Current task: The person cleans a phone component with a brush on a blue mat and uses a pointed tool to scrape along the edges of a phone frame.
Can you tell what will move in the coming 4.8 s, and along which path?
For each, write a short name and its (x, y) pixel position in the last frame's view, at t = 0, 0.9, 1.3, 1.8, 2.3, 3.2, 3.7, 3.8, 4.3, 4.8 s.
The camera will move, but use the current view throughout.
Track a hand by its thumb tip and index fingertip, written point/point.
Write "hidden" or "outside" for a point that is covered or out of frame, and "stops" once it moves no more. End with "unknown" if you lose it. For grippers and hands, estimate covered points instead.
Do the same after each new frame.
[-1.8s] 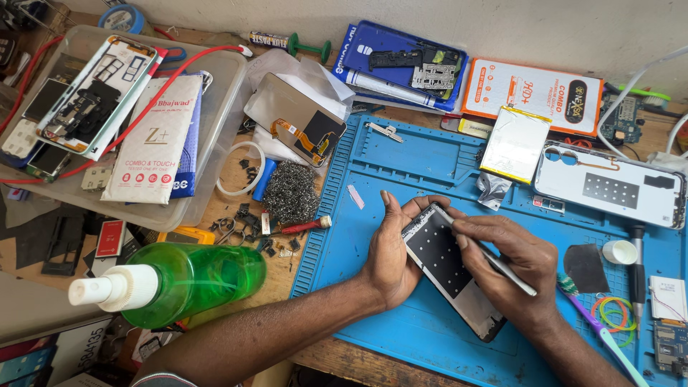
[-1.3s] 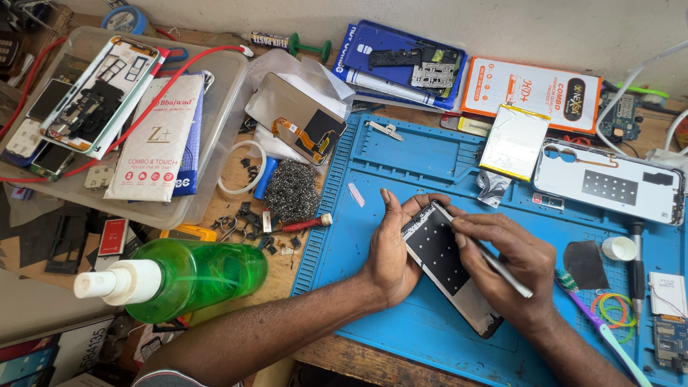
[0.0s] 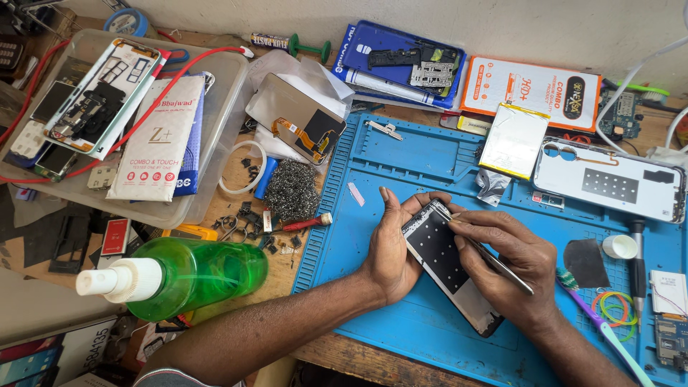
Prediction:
phone frame with black dotted panel: (453, 268) (452, 268) (451, 267) (451, 267) (452, 266) (465, 251) (467, 250) (464, 249) (471, 245) (479, 246)
metal tweezers: (485, 253) (483, 253) (478, 255) (484, 255) (485, 251) (494, 244) (487, 264) (489, 259) (504, 260) (521, 265)
left hand: (381, 189)/(445, 200) (380, 188)/(444, 198) (382, 188)/(445, 200) (381, 187)/(446, 200) (382, 187)/(447, 198) (426, 200)/(455, 196) (451, 231)/(461, 215) (447, 231)/(458, 214) (436, 229)/(445, 209) (446, 236)/(448, 217)
right hand: (458, 243)/(454, 224) (455, 240)/(450, 222) (455, 245)/(449, 228) (457, 241)/(454, 224) (460, 237)/(458, 219) (465, 229)/(466, 208) (453, 239)/(453, 222) (454, 236)/(455, 219) (468, 233)/(467, 222) (479, 236)/(477, 222)

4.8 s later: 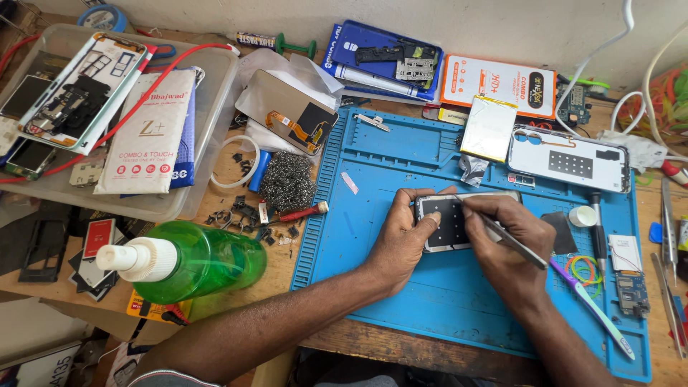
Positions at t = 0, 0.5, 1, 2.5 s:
phone frame with black dotted panel: (464, 221) (472, 214) (469, 218) (465, 244)
metal tweezers: (503, 232) (481, 243) (551, 211) (549, 245)
left hand: (435, 215)/(434, 199) (437, 216)/(434, 198) (438, 219)/(433, 199) (439, 292)/(443, 231)
right hand: (466, 211)/(463, 199) (452, 217)/(454, 207) (509, 191)/(509, 181) (517, 227)/(519, 211)

